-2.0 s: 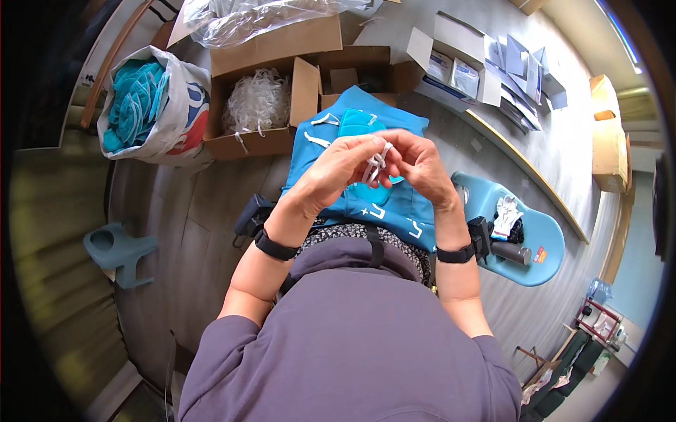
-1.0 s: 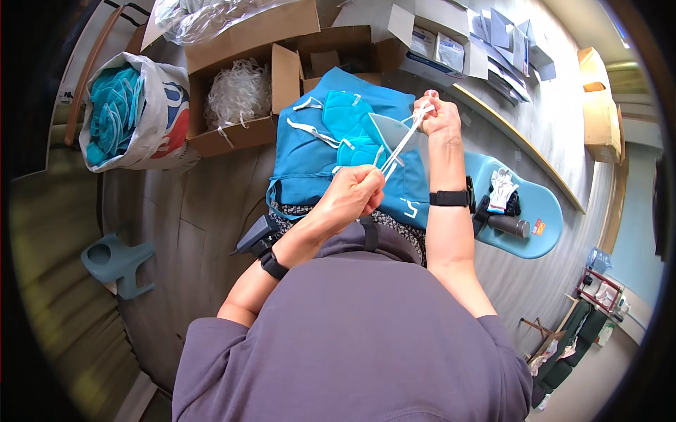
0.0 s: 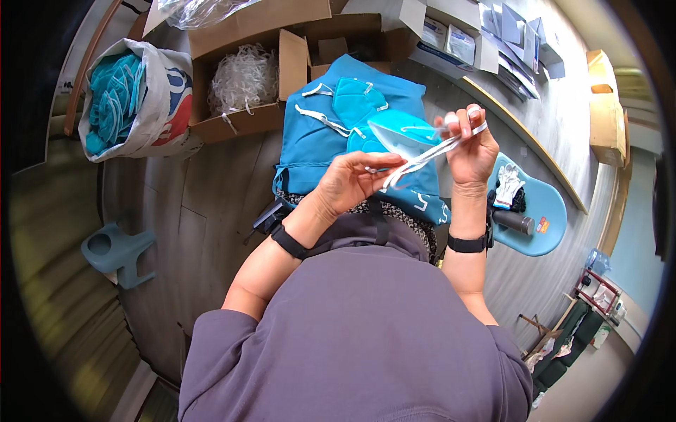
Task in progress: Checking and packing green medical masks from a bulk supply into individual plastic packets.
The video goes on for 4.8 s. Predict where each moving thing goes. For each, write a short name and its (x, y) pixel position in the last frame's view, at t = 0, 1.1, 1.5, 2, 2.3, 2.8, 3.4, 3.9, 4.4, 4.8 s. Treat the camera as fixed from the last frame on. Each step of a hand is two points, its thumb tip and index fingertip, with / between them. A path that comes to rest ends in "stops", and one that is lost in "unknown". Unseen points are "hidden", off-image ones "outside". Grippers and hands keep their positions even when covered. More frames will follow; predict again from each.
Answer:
teal folded face mask: (406, 137) (415, 163) (433, 167) (423, 158) (390, 181) (387, 191) (411, 177) (438, 169) (419, 183) (425, 193)
teal folded face mask: (364, 140) (404, 112) (419, 119) (365, 137) (371, 169) (378, 191) (395, 143) (420, 147) (397, 156) (400, 160)
left hand: (371, 153)/(393, 158) (385, 126)/(380, 135) (337, 125)/(344, 144) (354, 114)/(368, 132) (368, 125)/(370, 146) (399, 141)/(389, 160) (391, 170)/(381, 186) (377, 202)/(367, 216) (371, 170)/(376, 175) (357, 155)/(365, 158)
right hand: (483, 114)/(472, 118) (425, 102)/(419, 110) (437, 103)/(432, 110) (407, 119)/(416, 103) (378, 131)/(368, 121) (417, 111)/(416, 112) (431, 109)/(432, 107) (464, 114)/(462, 109) (434, 120)/(421, 116) (444, 130)/(427, 123)

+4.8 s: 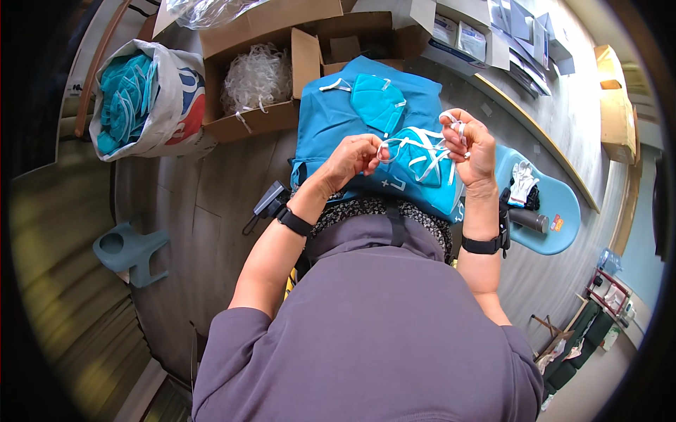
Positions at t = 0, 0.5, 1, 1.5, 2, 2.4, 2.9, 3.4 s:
teal folded face mask: (443, 190) (452, 193) (460, 198) (455, 202) (451, 198) (448, 202) (472, 175) (447, 177)
teal folded face mask: (417, 156) (424, 160) (440, 167) (437, 166) (433, 162) (428, 163) hidden hidden
teal folded face mask: (377, 101) (377, 101) (377, 101) (377, 101) (377, 101) (377, 101) (398, 105) (438, 104)
left hand: (374, 152)/(382, 155) (383, 144)/(375, 152) (382, 134)/(377, 134) (386, 140)/(380, 136) (374, 111)/(378, 111) (365, 51)/(345, 49) (380, 81)/(375, 80) (411, 91)/(409, 89)
right hand: (460, 126)/(443, 119) (470, 134)/(455, 131) (478, 143)/(464, 142) (469, 148)/(456, 147) (461, 148)/(450, 146) (451, 155)/(440, 153) (397, 147)/(424, 123) (453, 119)/(463, 142)

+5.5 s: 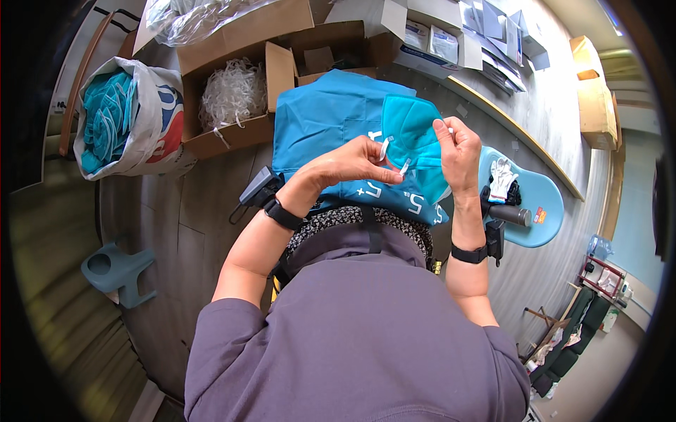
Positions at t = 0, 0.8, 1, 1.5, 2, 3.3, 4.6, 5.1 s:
teal folded face mask: (432, 188) (436, 175) (434, 163) (374, 184) (410, 195) (408, 167) (379, 187) (378, 195)
teal folded face mask: hidden hidden hidden hidden hidden (395, 141) (342, 127) (342, 127)
teal folded face mask: (412, 135) (423, 111) (375, 121) (332, 134) (404, 140) hidden hidden (304, 129)
left hand: (398, 178)/(392, 178) (290, 141)/(298, 172) (321, 124)/(328, 153) (353, 145)/(351, 174) (398, 167)/(390, 192) (346, 57)/(330, 51) (326, 135)/(322, 101) (366, 183)/(352, 177)
right hand: (436, 120)/(439, 136) (442, 111)/(443, 124) (433, 111)/(441, 108) (360, 135)/(351, 134) (439, 114)/(437, 115) (449, 112)/(439, 123) (388, 201)/(392, 182) (373, 176)/(369, 171)

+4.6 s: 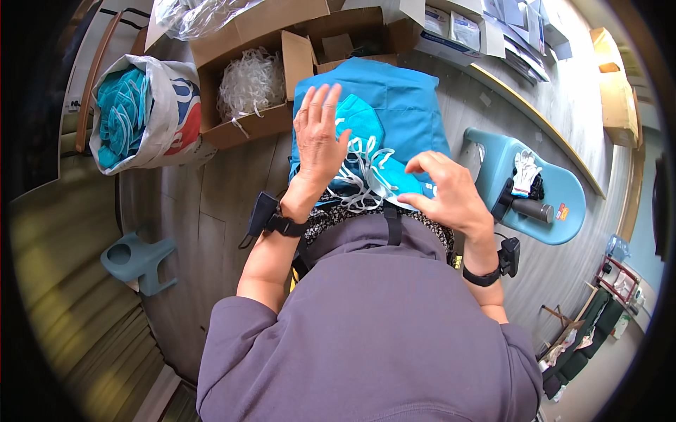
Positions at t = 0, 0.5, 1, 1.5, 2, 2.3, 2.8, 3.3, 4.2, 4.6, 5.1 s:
teal folded face mask: (399, 179) (398, 186) (412, 174) (388, 155) (392, 165) (407, 179) (406, 149) (411, 123) (396, 109) (379, 148) (332, 107)
white elastic mask strap: hidden hidden (412, 139) (387, 119) (387, 119) (387, 119) (387, 119) hidden hidden hidden hidden
left hand: (345, 124)/(339, 90) (387, 173)/(372, 167) (397, 175)/(390, 187) (379, 153)/(377, 160) (387, 178)/(375, 151) (398, 191)/(383, 161) (366, 140)/(353, 130) (377, 153)/(374, 144) (381, 140)/(375, 138) (368, 158)/(361, 160) (337, 137)/(326, 137)
right hand: (408, 194)/(413, 174) (394, 167)/(389, 162) (437, 136)/(439, 140) (392, 176)/(392, 166) (386, 167)/(389, 167) (439, 119)/(434, 124) (420, 151)/(416, 139) (426, 126)/(422, 119) (391, 132)/(399, 125) (393, 127)/(399, 125) (368, 147)/(377, 141)

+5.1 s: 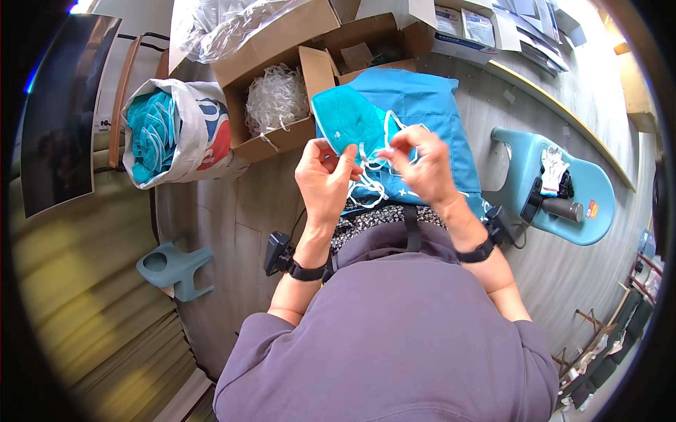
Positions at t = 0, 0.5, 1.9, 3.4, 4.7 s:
teal folded face mask: (344, 119) (353, 149) (382, 205) (370, 227) (359, 224)
teal folded face mask: hidden hidden (356, 137) (371, 155) (357, 134)
left hand: (354, 147)/(344, 147) (368, 177)/(361, 155) (388, 157)/(374, 169) (363, 160)/(370, 162) (368, 160)/(361, 166)
right hand: (386, 155)/(394, 149) (402, 144)/(404, 142) (397, 118)/(399, 116) (407, 142)/(404, 143) (371, 149)/(375, 141)

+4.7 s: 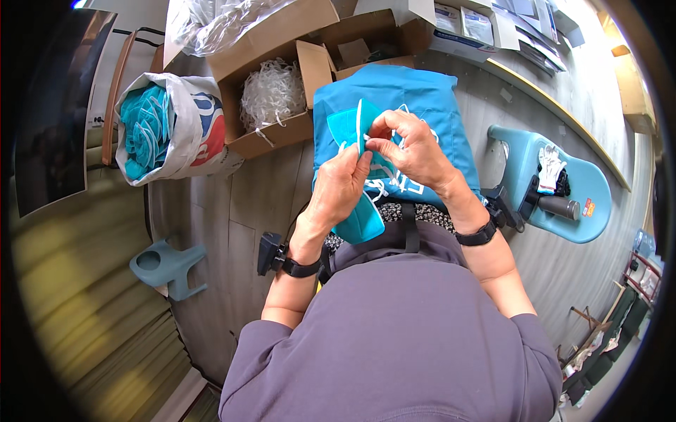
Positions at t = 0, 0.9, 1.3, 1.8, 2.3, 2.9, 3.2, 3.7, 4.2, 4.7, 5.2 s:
teal folded face mask: (359, 220) (359, 225) (337, 232) (306, 227) (348, 212) (354, 221) (355, 223) (344, 239) (325, 234) (344, 222) (330, 223)
teal folded face mask: (359, 129) (351, 137) (300, 152) (311, 186) (364, 198) (363, 211) (365, 213) (353, 232) (337, 224) (367, 211) (342, 212)
teal folded face mask: (341, 126) (341, 126) (341, 126) (338, 127) (313, 137) (301, 145) (303, 148) (284, 158) (317, 137) (299, 139) (282, 147)
left hand: (369, 155)/(362, 161) (342, 154)/(335, 172) (296, 174)/(299, 182) (287, 178)/(294, 178) (355, 164)/(340, 159) (345, 165)/(349, 175) (348, 167)/(354, 173) (323, 181)/(333, 189) (333, 169)/(330, 184) (351, 161)/(341, 168) (313, 162)/(310, 178)
right hand: (372, 144)/(377, 136) (383, 143)/(381, 141) (410, 121)/(410, 120) (340, 150)/(356, 142) (359, 158)/(360, 156) (365, 152)/(365, 141) (359, 169)/(364, 163) (394, 115)/(392, 114) (377, 128)/(370, 120) (353, 160)/(356, 147) (401, 115)/(396, 112)

